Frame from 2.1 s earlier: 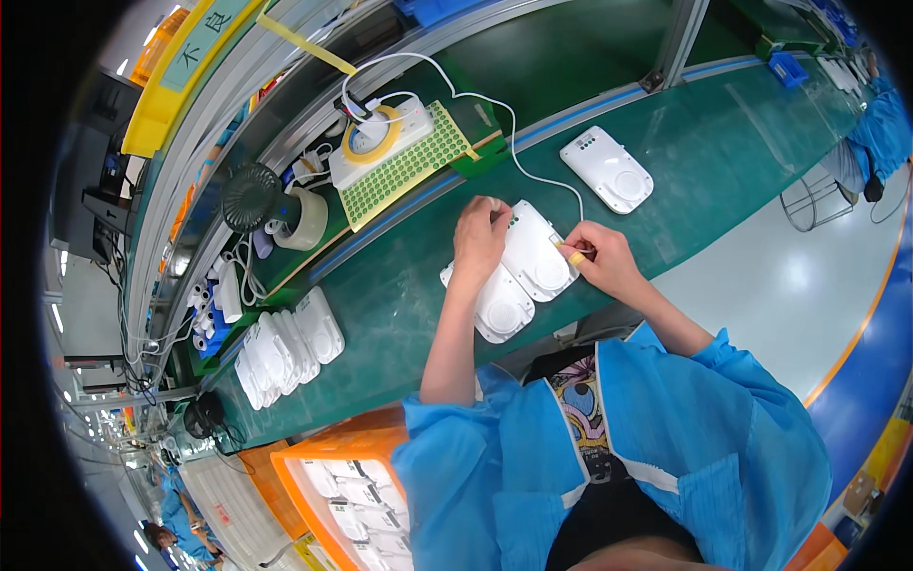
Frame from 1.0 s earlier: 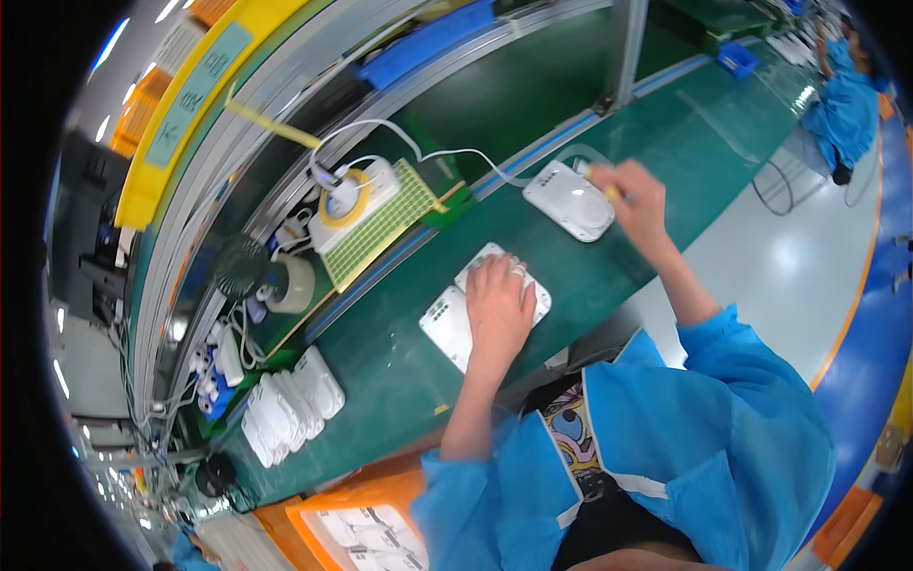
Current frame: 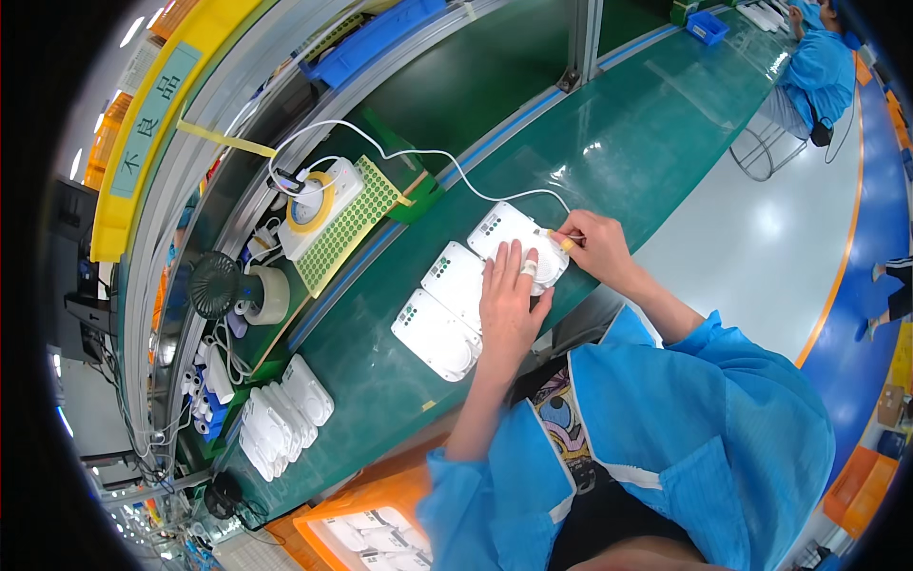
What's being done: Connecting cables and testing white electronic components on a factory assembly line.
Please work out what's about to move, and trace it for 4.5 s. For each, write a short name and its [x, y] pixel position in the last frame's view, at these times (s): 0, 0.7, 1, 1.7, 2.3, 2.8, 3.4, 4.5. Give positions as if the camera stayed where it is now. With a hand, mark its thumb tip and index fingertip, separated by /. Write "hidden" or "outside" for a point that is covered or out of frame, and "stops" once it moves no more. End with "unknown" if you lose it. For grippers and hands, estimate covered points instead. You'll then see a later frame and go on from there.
white electronic device: [437, 334] [437, 334] [437, 334] [437, 334] [437, 334] [437, 334] [437, 334] [403, 344]
left hand: [548, 291]/[532, 254] [444, 242]/[440, 233] [376, 224]/[370, 216] [375, 223]/[368, 218] [465, 231]/[458, 226] [480, 222]/[477, 220] [510, 247]/[501, 222] [460, 333]/[426, 318]
right hand: [557, 239]/[568, 236] [550, 238]/[558, 237] [547, 238]/[558, 237] [546, 238]/[556, 237] [545, 241]/[554, 238] [545, 241]/[553, 238] [550, 249]/[549, 231] [529, 239]/[516, 205]

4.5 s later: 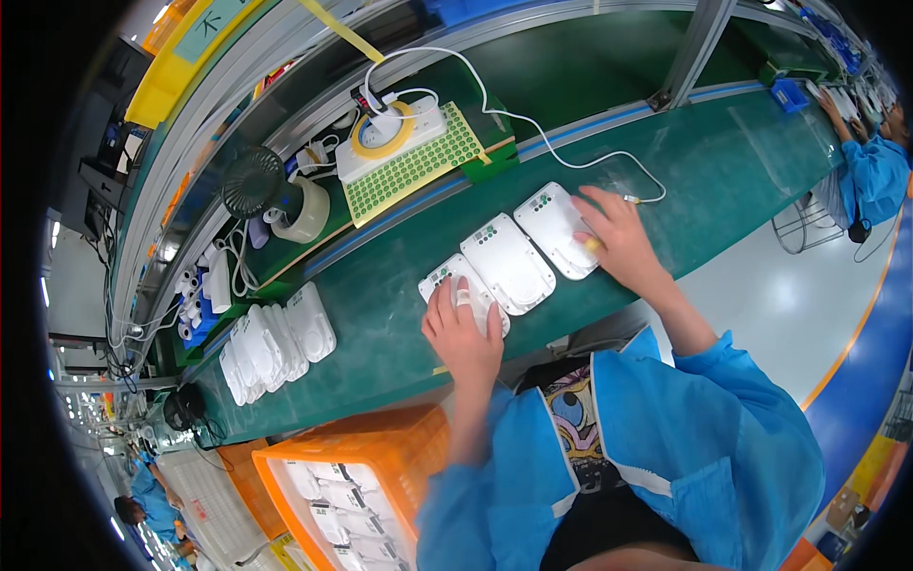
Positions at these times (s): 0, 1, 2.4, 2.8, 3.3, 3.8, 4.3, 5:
white electronic device: [559, 230] [552, 229] [553, 243] [551, 249] [551, 248] [555, 246] stops
white electronic device: [461, 297] [449, 295] [448, 283] [451, 285] [451, 282] [445, 288] stops
left hand: [493, 307]/[465, 281] [492, 299]/[462, 273] [532, 283]/[486, 239] [524, 288]/[481, 248] [529, 282]/[480, 247] [532, 278]/[488, 242] [536, 267]/[492, 237] [538, 268]/[495, 234]
right hand: [586, 234]/[583, 199] [549, 243]/[537, 204] [558, 263]/[547, 223] [558, 264]/[551, 233] [555, 263]/[548, 236] [563, 255]/[551, 229] [569, 238]/[555, 215] [572, 235]/[559, 213]

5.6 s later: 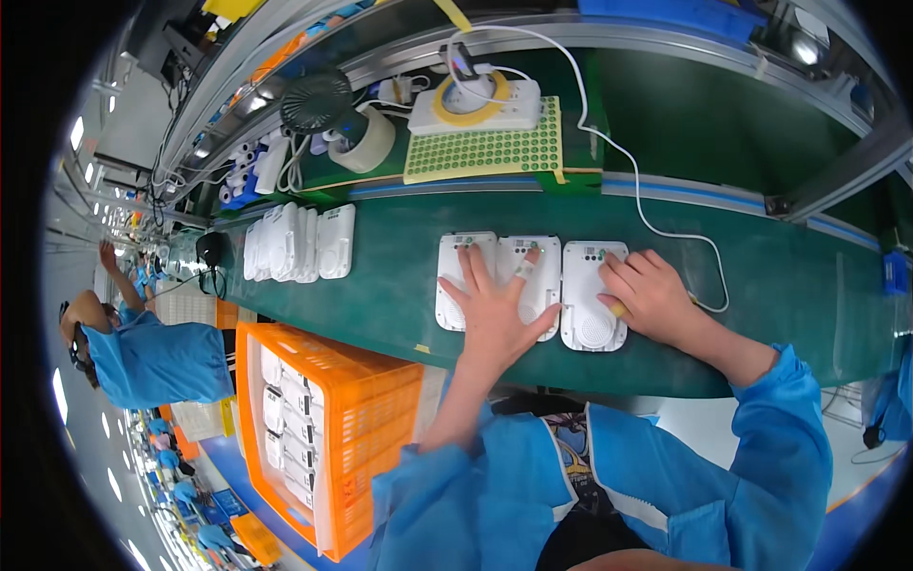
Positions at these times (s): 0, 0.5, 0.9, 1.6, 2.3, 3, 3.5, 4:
left hand: [554, 310]/[535, 253] [549, 312]/[532, 255] [553, 312]/[536, 255] [591, 319]/[587, 283] [614, 308]/[600, 261] [604, 307]/[601, 260] [599, 309]/[586, 259] [594, 302]/[580, 257]
right hand: [606, 300]/[606, 272] [604, 301]/[604, 275] [605, 298]/[606, 275] [626, 252]/[621, 238] [620, 255]/[616, 240] [610, 256]/[609, 240] [596, 258]/[598, 243] [591, 258]/[594, 240]

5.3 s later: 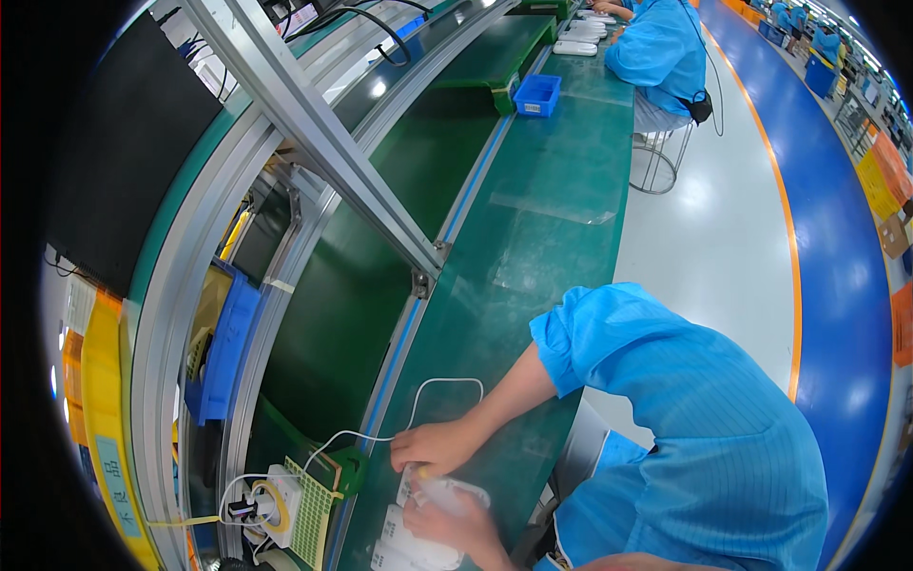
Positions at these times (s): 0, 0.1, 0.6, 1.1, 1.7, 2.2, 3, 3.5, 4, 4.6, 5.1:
white electronic device: [444, 491] [444, 491] [444, 491] [443, 496] [435, 497] [434, 500] [412, 554] outside outside outside outside
white electronic device: [415, 538] [415, 538] [415, 538] [415, 538] [415, 538] [415, 538] [415, 538] [415, 538] [415, 538] outside outside
white electronic device: [395, 560] [395, 560] [395, 560] [395, 560] [395, 560] [395, 560] [395, 560] [395, 560] [395, 560] [395, 560] outside
right hand: [420, 477]/[405, 470] [420, 477]/[405, 470] [421, 478]/[405, 470] [421, 480]/[405, 475] [415, 461]/[405, 457] [406, 447]/[398, 446] [421, 449]/[404, 446] [425, 449]/[406, 446] [429, 452]/[409, 449] [430, 452]/[408, 451] [431, 462]/[410, 458]

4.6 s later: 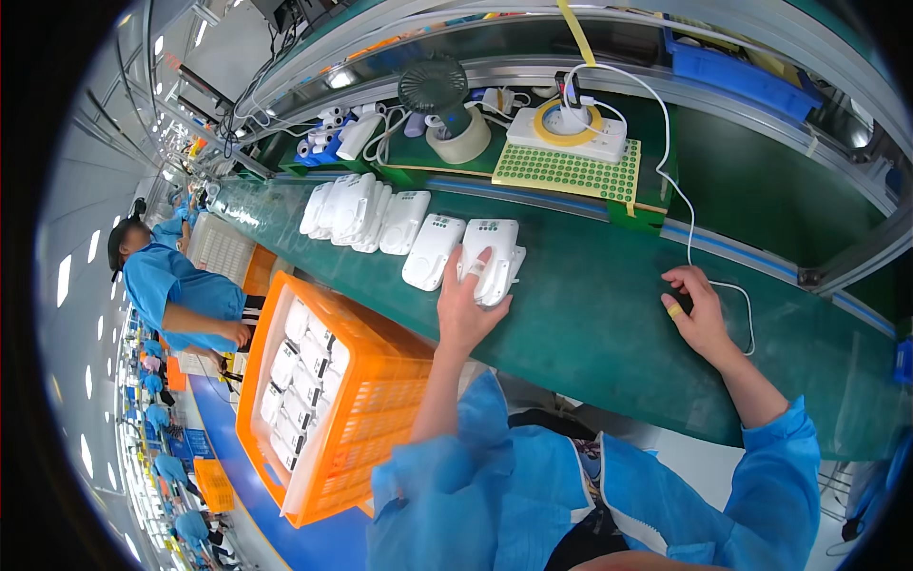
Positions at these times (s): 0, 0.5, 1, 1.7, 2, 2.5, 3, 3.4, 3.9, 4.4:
white electronic device: [488, 258] [423, 231] stops
white electronic device: [506, 267] [444, 247] [439, 259] stops
white electronic device: [432, 251] [401, 219] stops
black smartphone: hidden hidden hidden [621, 46] [620, 41] [614, 37] [598, 36] [599, 37] [602, 39] [599, 50]
left hand: [506, 300]/[488, 253] [438, 266]/[415, 228] [601, 282]/[606, 266] [670, 281]/[677, 276] stops
right hand: [668, 300]/[669, 279] [658, 302]/[663, 281] [675, 293]/[673, 283] [672, 70]/[665, 52] [601, 60]/[633, 50] [603, 68]/[644, 48] [600, 66]/[626, 22] [599, 66]/[622, 24] [598, 63]/[619, 28] [704, 154]/[698, 126]

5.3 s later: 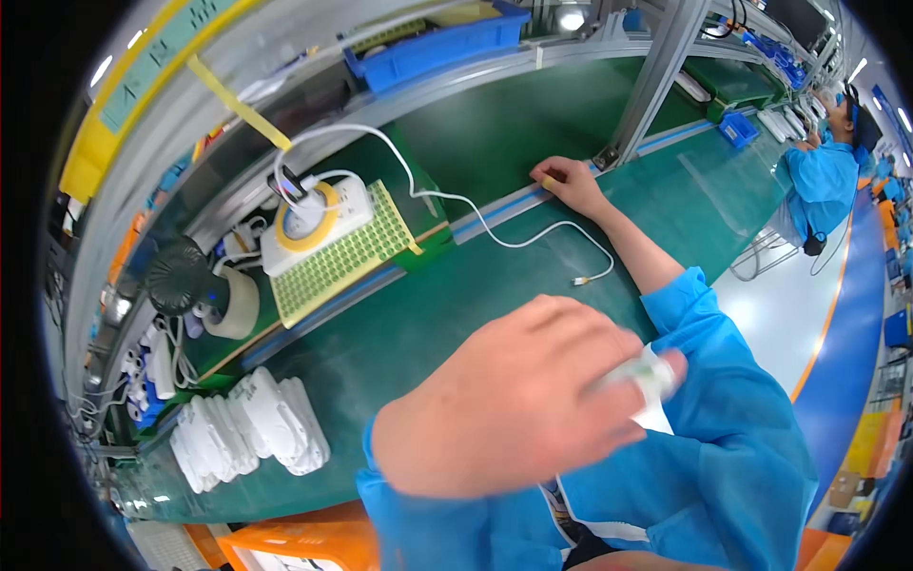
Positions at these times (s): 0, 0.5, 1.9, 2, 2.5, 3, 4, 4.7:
white charging cable: [471, 204] [471, 204] [471, 204] [471, 204] [471, 204] [471, 204] [463, 199] [457, 192]
left hand: [626, 402]/[662, 357] [672, 454]/[693, 402] [521, 457]/[540, 415] [500, 468]/[521, 429] [509, 341]/[574, 300] [564, 325]/[584, 274] [491, 244]/[492, 247] [476, 228]/[481, 237]
right hand: [538, 177]/[534, 173] [547, 174]/[542, 169] [541, 175]/[536, 169] [542, 175]/[538, 169] [536, 183]/[530, 176] [521, 184]/[518, 178] [530, 171]/[529, 165] [498, 230]/[508, 228]

